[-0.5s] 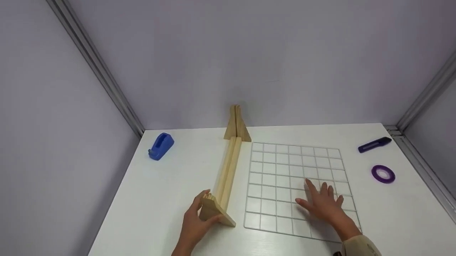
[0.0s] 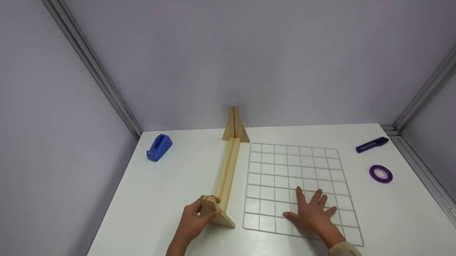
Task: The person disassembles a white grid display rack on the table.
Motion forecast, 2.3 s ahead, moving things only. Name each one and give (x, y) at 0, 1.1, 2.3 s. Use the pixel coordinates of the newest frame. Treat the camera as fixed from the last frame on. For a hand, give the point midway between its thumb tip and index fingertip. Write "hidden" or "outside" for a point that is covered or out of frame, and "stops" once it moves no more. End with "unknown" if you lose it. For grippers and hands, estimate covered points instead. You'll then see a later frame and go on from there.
left hand: (220, 203) (226, 207) (230, 208)

